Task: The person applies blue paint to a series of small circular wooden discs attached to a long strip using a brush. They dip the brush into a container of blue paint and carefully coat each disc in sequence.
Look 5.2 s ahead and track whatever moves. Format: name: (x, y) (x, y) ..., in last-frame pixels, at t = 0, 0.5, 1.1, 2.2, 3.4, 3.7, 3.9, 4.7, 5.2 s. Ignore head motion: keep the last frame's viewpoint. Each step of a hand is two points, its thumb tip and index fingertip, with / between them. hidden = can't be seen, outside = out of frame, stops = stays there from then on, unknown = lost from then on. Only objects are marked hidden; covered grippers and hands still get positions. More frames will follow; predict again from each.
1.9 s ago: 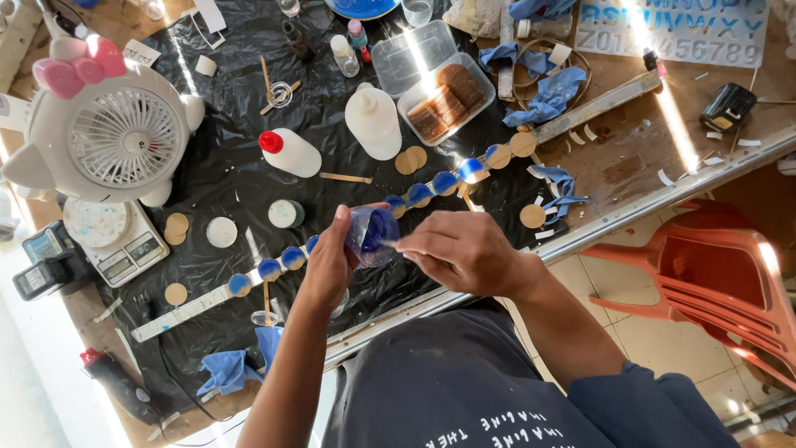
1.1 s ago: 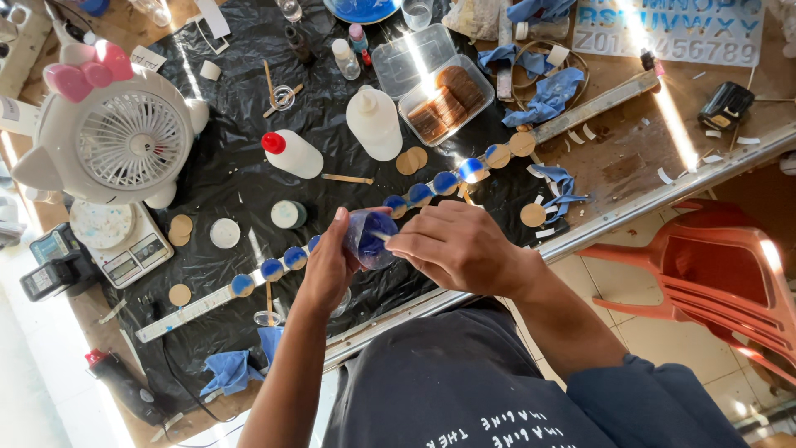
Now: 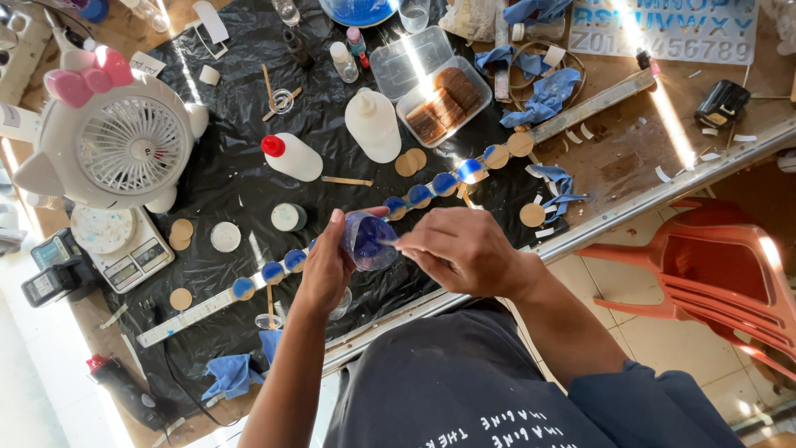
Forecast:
wooden paint applicator stick: (391, 243) (390, 239) (375, 231) (355, 240) (377, 237) (384, 241) (380, 251) (382, 230) (374, 248)
left hand: (337, 211)/(381, 210) (334, 213)/(378, 202) (330, 212)/(376, 206) (328, 213)/(378, 209) (322, 223)/(364, 203) (327, 223)/(366, 201) (327, 223)/(364, 202) (322, 223)/(361, 200) (320, 223)/(358, 202)
right hand: (404, 248)/(395, 247) (401, 242)/(392, 239) (398, 241)/(384, 238) (378, 251)/(363, 253) (396, 242)/(383, 240) (403, 244)/(391, 241) (396, 252)/(384, 249) (409, 244)/(393, 235) (397, 259)/(383, 250)

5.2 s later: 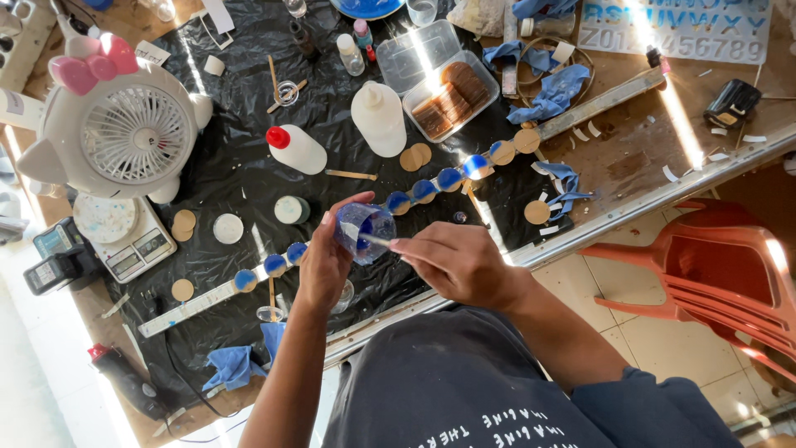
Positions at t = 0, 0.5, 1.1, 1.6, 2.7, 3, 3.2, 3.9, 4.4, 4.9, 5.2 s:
clear plastic cup of blue paint: (366, 231) (364, 232) (366, 231) (362, 214) (392, 231) (388, 244) (385, 252) (372, 268) (426, 204) (476, 141) (479, 141)
wooden paint applicator stick: (379, 241) (383, 231) (390, 234) (395, 214) (404, 233) (401, 249) (399, 254) (397, 267) (455, 209) (518, 135) (517, 136)
left hand: (325, 216)/(363, 195) (324, 217)/(362, 196) (328, 216)/(363, 195) (331, 207)/(356, 191) (364, 217)/(385, 206) (360, 233)/(379, 216) (356, 242)/(376, 225) (342, 252)/(374, 239) (395, 190)/(423, 179) (448, 129)/(459, 127) (454, 132)/(465, 128)
right hand: (403, 253)/(389, 244) (409, 242)/(395, 238) (410, 233)/(399, 229) (415, 208)/(405, 209) (418, 233)/(412, 230) (413, 250)/(409, 244) (413, 254)/(409, 250) (411, 263)/(408, 265) (473, 203)/(470, 211) (539, 123)/(534, 133) (534, 129)/(533, 131)

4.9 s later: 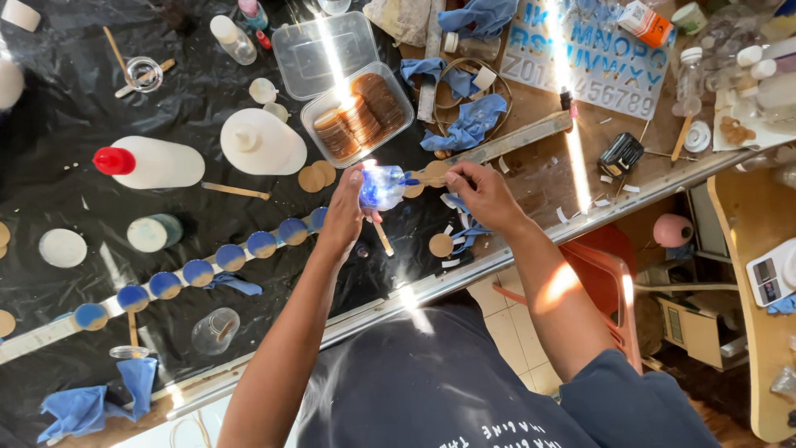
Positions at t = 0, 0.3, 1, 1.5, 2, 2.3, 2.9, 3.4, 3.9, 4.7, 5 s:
clear plastic cup of blue paint: (382, 187) (385, 185) (377, 203) (374, 206) (373, 208) (375, 206) (373, 208) (391, 207) (389, 196) (382, 195) (379, 197)
wooden paint applicator stick: (428, 182) (428, 177) (436, 173) (433, 176) (434, 176) (438, 179) (432, 178) (411, 193) (424, 194) (429, 177) (423, 179)
left hand: (349, 173)/(365, 165) (357, 175)/(372, 165) (346, 194)/(367, 177) (341, 197)/(363, 180) (341, 200)/(363, 183) (343, 198)/(364, 182) (340, 199)/(362, 182) (359, 199)/(376, 187) (359, 189)/(375, 176) (350, 189)/(368, 174) (347, 189)/(368, 171)
right hand: (450, 173)/(445, 181) (446, 173)/(445, 173) (452, 167)/(448, 170) (450, 174)/(452, 177) (456, 171)/(451, 178) (459, 174)/(456, 180) (449, 174)/(446, 174) (430, 192)/(426, 191) (445, 191)/(439, 197) (444, 171)/(441, 173) (439, 173)/(435, 175)

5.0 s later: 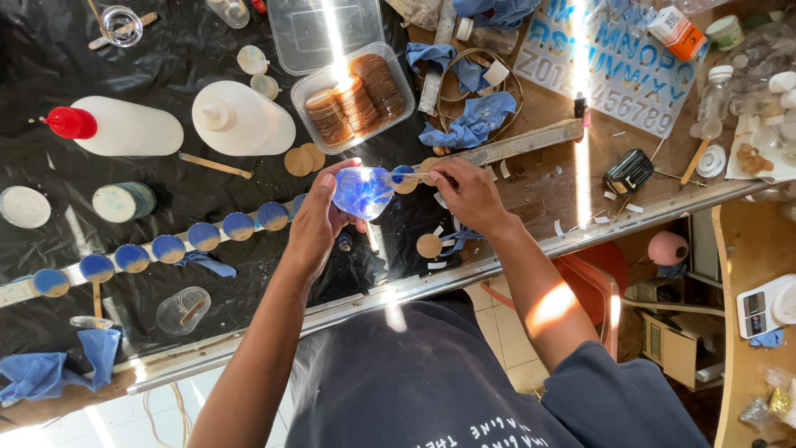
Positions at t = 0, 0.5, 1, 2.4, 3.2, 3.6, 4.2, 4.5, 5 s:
clear plastic cup of blue paint: (363, 192) (360, 194) (358, 194) (385, 204) (367, 190) (365, 190) (362, 191) stops
wooden paint applicator stick: (415, 174) (415, 173) (413, 177) (409, 196) (430, 177) (427, 176) (428, 179) (433, 178) (435, 183)
left hand: (328, 180)/(355, 161) (323, 179)/(352, 160) (319, 180)/(349, 161) (356, 189)/(382, 172) (334, 178)/(358, 164) (332, 177)/(356, 161) (327, 180)/(354, 164) stops
right hand: (434, 170)/(429, 172) (435, 165)/(429, 167) (429, 169)/(427, 169) (428, 195)/(425, 194) (449, 174)/(447, 175) (444, 173)/(441, 175) (452, 174)/(445, 179) (456, 174)/(451, 180) (458, 182)/(454, 185)

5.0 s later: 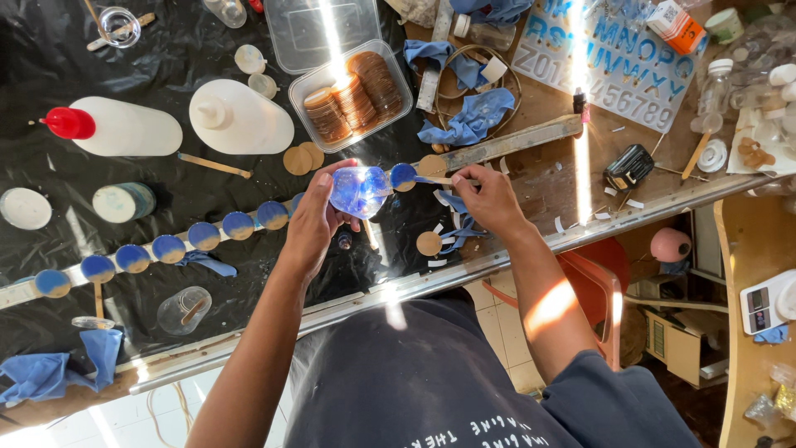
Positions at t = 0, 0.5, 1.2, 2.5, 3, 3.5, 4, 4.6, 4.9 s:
clear plastic cup of blue paint: (358, 192) (359, 189) (353, 191) (369, 183) (350, 186) (350, 187) (349, 187) (347, 193) (339, 203)
wooden paint applicator stick: (434, 180) (435, 177) (434, 176) (438, 193) (445, 165) (449, 162) (452, 167) (452, 122) (436, 133)
left hand: (324, 177)/(351, 162) (325, 176)/(352, 159) (316, 176)/(345, 161) (329, 178)/(356, 159) (311, 177)/(344, 159) (313, 177)/(345, 160) (311, 178)/(343, 159) (308, 183)/(342, 164) (297, 190)/(333, 170)
right hand: (457, 179)/(453, 182) (457, 175)/(453, 178) (453, 174)/(452, 177) (462, 201)/(450, 207) (463, 171)/(462, 168) (466, 168)/(465, 166) (473, 173)/(467, 177) (472, 128)/(464, 140) (446, 126)/(451, 142)

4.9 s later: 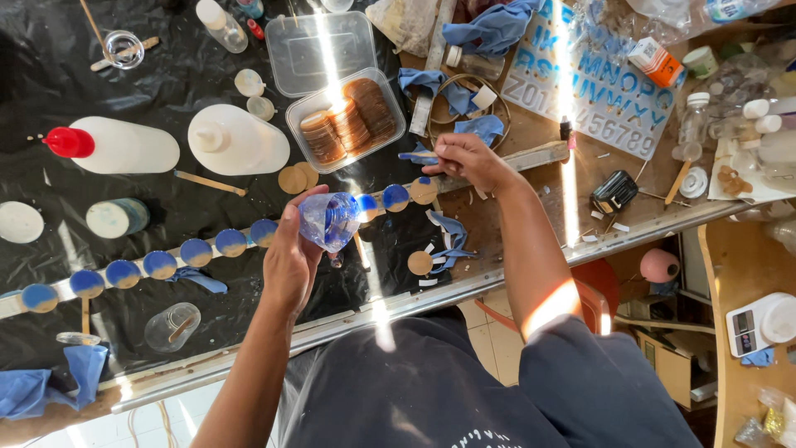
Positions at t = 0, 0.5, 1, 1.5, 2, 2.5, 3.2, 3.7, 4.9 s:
clear plastic cup of blue paint: (328, 220) (339, 218) (340, 258) (325, 276) (330, 243) (407, 204) (431, 192) (423, 191) (408, 196)
wooden paint applicator stick: (425, 154) (469, 149) (376, 246) (345, 305) (402, 263) (440, 200) (452, 192) (453, 191) (445, 196)
crumpled blue rag: (470, 134) (486, 135) stops
left hand: (288, 207)/(324, 188) (297, 209)/(332, 190) (294, 244)/(337, 222) (265, 263)/(316, 231) (280, 243)/(316, 208) (383, 186)/(398, 177) (415, 175)/(424, 168) (406, 173)/(414, 167) (391, 182)/(400, 175)
right hand: (436, 148)/(440, 163) (484, 145)/(485, 164) (398, 256)/(391, 249) (351, 314)/(347, 340) (429, 285)/(416, 306) (454, 207)/(456, 222) (462, 190)/(468, 208) (469, 194)/(478, 211) (460, 206)/(454, 220)

